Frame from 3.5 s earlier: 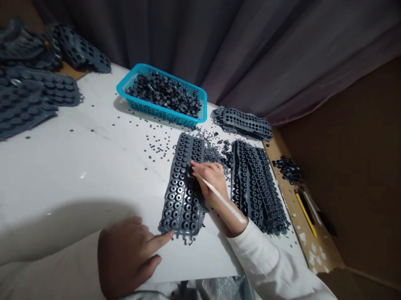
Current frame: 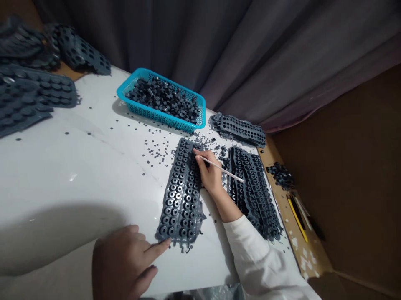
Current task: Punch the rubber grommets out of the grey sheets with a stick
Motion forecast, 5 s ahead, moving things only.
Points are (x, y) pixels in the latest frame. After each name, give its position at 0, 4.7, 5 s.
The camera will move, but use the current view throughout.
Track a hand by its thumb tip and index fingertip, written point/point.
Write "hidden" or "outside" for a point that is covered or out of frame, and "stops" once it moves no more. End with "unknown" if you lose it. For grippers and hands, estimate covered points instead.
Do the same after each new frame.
white stick tool: (220, 167) (225, 142) (240, 148)
right hand: (198, 157)/(194, 156) (206, 136)/(206, 139) (221, 146)/(221, 149)

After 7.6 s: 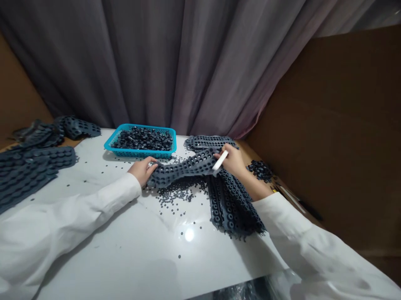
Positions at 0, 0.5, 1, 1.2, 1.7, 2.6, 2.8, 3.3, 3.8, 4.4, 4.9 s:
white stick tool: (220, 161) (224, 169) (219, 175) (220, 173) (220, 178) (300, 191) (325, 195) (282, 247) (298, 207) (262, 183) (262, 183)
grey rubber grommet sheet: (183, 170) (176, 167) (165, 165) (166, 168) (169, 171) (252, 125) (260, 153) (248, 186) (245, 185) (241, 186) (241, 186)
left hand: (158, 164)/(156, 164) (143, 156)/(143, 153) (134, 151)/(135, 150) (134, 156)/(135, 156) (135, 156)/(138, 156) (217, 129)/(215, 123) (230, 133)/(228, 132) (236, 150)/(235, 148) (227, 182)/(226, 179) (229, 182)/(228, 180) (230, 180)/(228, 181)
right hand: (215, 154)/(223, 155) (209, 161)/(219, 164) (207, 163)/(220, 167) (206, 165)/(219, 168) (207, 169)/(219, 172) unknown

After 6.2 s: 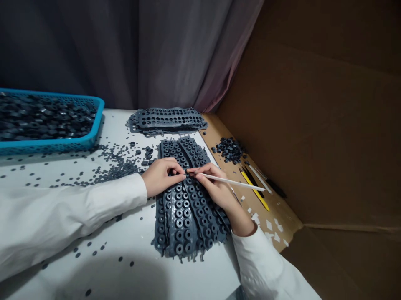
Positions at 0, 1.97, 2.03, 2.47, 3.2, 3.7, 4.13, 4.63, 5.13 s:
white stick tool: (228, 181) hidden (237, 175) (240, 178) (72, 123) (73, 115) (73, 116) (71, 113) (70, 111)
blue plastic basket of grommets: (39, 121) (39, 121) (39, 121) (37, 112) (18, 106) outside outside outside outside
pile of small rubber dots: (117, 168) (117, 168) (117, 168) (117, 168) (117, 168) (117, 168) (90, 197) (92, 196) (96, 194)
left hand: (186, 176)/(184, 178) (36, 167)/(36, 148) (38, 164)/(39, 147) (18, 135)/(10, 122) outside (28, 155)/(24, 143) (111, 173)/(115, 156) (96, 159)/(99, 148) (110, 152)/(112, 143)

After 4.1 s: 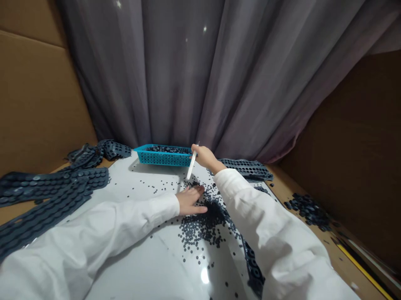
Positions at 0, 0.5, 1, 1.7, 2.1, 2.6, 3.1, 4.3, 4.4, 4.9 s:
white stick tool: (192, 163) (192, 161) (192, 161) (194, 159) (194, 160) (194, 163) (194, 166) (194, 175) (194, 175) (193, 179)
left hand: (201, 204)/(203, 191) (192, 191)/(193, 183) (200, 187)/(200, 181) (208, 178)/(209, 172) (209, 181)/(210, 174) (209, 213)/(214, 193) (211, 200)/(214, 190) (182, 197)/(184, 185) (184, 198)/(186, 186) (208, 221)/(207, 195)
right hand: (192, 156)/(192, 153) (192, 154)/(192, 151) (191, 154)/(193, 150) (193, 152)/(194, 150) (192, 152)/(193, 149) (195, 155)/(194, 152) (195, 158)/(194, 155) (194, 169)/(194, 165) stops

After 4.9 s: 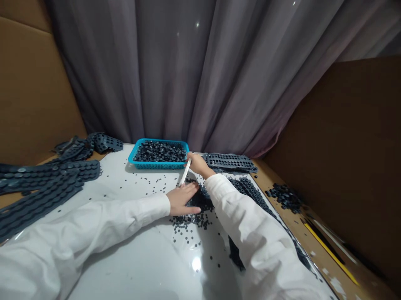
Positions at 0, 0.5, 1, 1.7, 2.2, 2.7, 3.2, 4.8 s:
white stick tool: (185, 172) (184, 163) (186, 165) (191, 175) (198, 188) (214, 270) (213, 266) hidden
left hand: (198, 209)/(198, 187) (180, 179)/(180, 172) (193, 195)/(195, 182) (178, 220)/(182, 197) (131, 167)/(130, 161) (135, 199)/(140, 183) (149, 191)/(149, 177) (182, 198)/(179, 180)
right hand: (186, 165)/(187, 161) (183, 156)/(186, 154) (184, 158)/(187, 156) (189, 169)/(190, 167) (189, 174)/(194, 173) (193, 272)/(200, 276) (195, 237)/(204, 244) unknown

